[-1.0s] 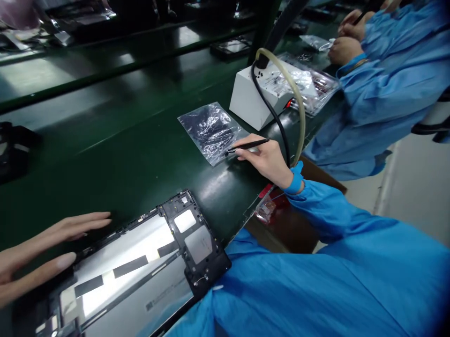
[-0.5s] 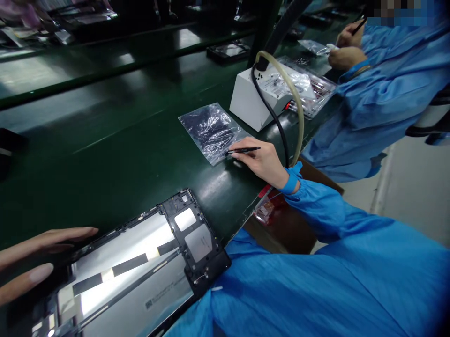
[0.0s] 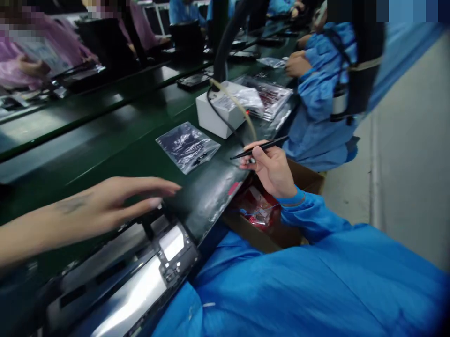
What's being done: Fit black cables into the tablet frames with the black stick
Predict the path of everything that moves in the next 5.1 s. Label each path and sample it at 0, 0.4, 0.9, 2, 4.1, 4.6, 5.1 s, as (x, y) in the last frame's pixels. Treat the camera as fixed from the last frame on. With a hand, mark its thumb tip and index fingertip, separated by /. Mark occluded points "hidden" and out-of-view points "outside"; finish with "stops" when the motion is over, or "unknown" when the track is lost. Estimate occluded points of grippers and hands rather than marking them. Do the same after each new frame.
black stick tweezers: (260, 147) (362, 151) (354, 143) (102, 216) (116, 204) (82, 228) (21, 271)
left hand: (155, 203)/(173, 192) (318, 181)/(326, 166) (52, 246)/(72, 216) (70, 286)/(89, 262) outside outside (55, 320)/(63, 298)
right hand: (252, 149)/(244, 150) (376, 147)/(350, 149) (351, 140)/(327, 140) (93, 237)/(100, 237) (107, 218)/(110, 210) unknown

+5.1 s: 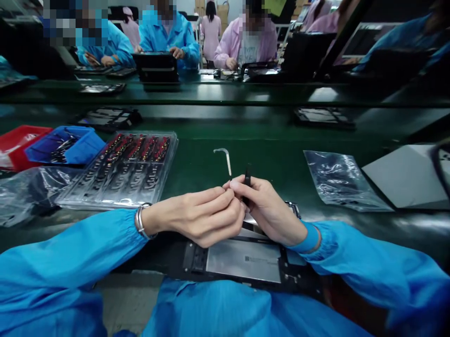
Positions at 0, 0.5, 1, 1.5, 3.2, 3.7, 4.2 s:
black stick tweezers: (247, 183) (248, 185) (251, 174) (250, 173) (269, 189) (266, 192) (261, 196)
thin black flex cable: (228, 164) (230, 167) (231, 171) (229, 166) (227, 209) (225, 214) (223, 219)
pale adhesive backing strip: (229, 164) (230, 165) (221, 163) (182, 178) hidden (182, 177) (182, 177)
left hand: (233, 221)/(238, 212) (223, 183)/(221, 182) (212, 161)/(208, 165) (176, 171)/(185, 170) (200, 184)/(207, 189) (147, 277)/(152, 270) (178, 244)/(183, 231)
right hand: (229, 183)/(228, 189) (230, 186)/(228, 192) (232, 177)/(232, 182) (230, 179)/(230, 182) (239, 193)/(239, 194) unknown

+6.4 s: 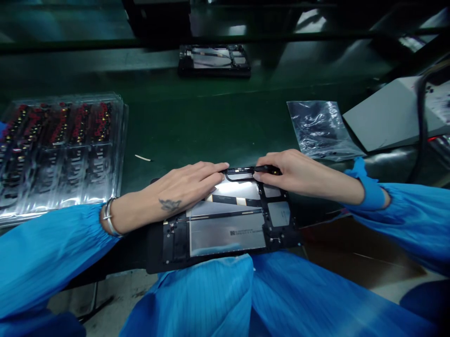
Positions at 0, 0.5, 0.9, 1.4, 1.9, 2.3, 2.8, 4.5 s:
black stick tweezers: (267, 169) (266, 170) (267, 169) (261, 170) (348, 213) (265, 280) (278, 223) hidden
black tablet frame with silver panel: (226, 213) (226, 213) (226, 213) (226, 213) (226, 213) (222, 209) (224, 185) (179, 176)
thin black flex cable: (239, 178) (240, 178) (241, 177) (240, 175) (248, 178) (248, 178) (241, 136) hidden
left hand: (211, 188)/(221, 183) (212, 189)/(220, 183) (210, 190)/(228, 179) (208, 186)/(227, 179) (232, 183)/(257, 178) (237, 162)/(230, 170) (234, 136)/(239, 124) (203, 144)/(189, 131)
right hand: (252, 176)/(255, 179) (253, 176)/(258, 180) (253, 174)/(258, 179) (252, 176)/(258, 180) (287, 205)/(260, 195) (275, 308)/(222, 243) (254, 230)/(235, 234) (263, 227)/(219, 233)

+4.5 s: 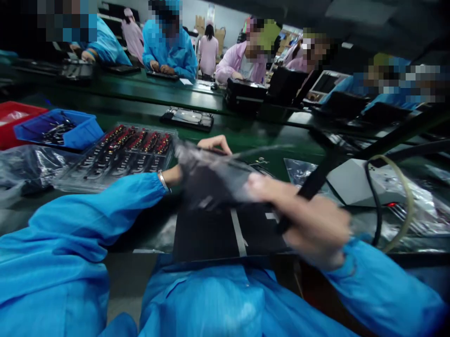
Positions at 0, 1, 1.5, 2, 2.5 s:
black stick tweezers: (306, 192) (249, 202) (253, 182) stops
black tablet frame with silver panel: (221, 178) (237, 188) (247, 127) stops
left hand: (236, 165)/(225, 159) (208, 177)/(198, 155) (232, 111)/(229, 112) outside outside
right hand: (270, 204)/(255, 186) (240, 210)/(231, 199) (243, 190)/(238, 181) (242, 192)/(234, 184) (242, 190)/(234, 183)

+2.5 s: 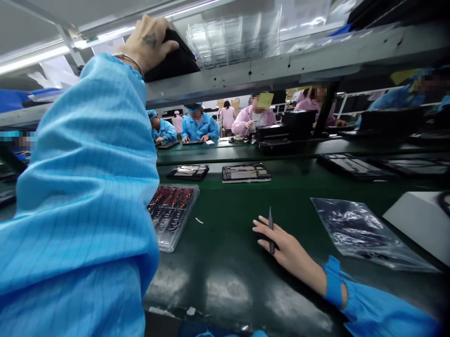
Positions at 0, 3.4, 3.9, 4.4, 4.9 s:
black stick tweezers: (271, 230) (431, 267) (449, 274) outside outside
black tablet frame with silver panel: (169, 54) (243, 265) stops
right hand: (259, 240)/(252, 231) (402, 258)/(398, 256) (422, 265)/(413, 261) (440, 314)/(427, 301) outside

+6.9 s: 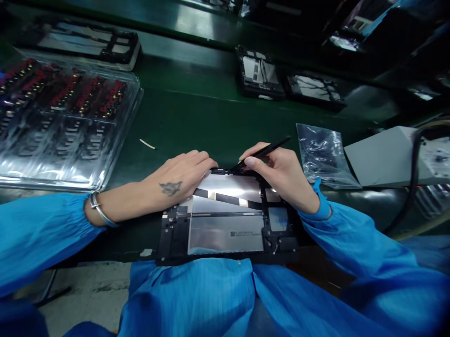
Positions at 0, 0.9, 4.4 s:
black stick tweezers: (260, 154) (259, 154) (269, 151)
left hand: (202, 174)/(214, 171) (206, 172)/(213, 171) (176, 43)/(183, 49)
right hand: (242, 159)/(240, 162) (241, 160)/(239, 163) (249, 151)/(243, 149)

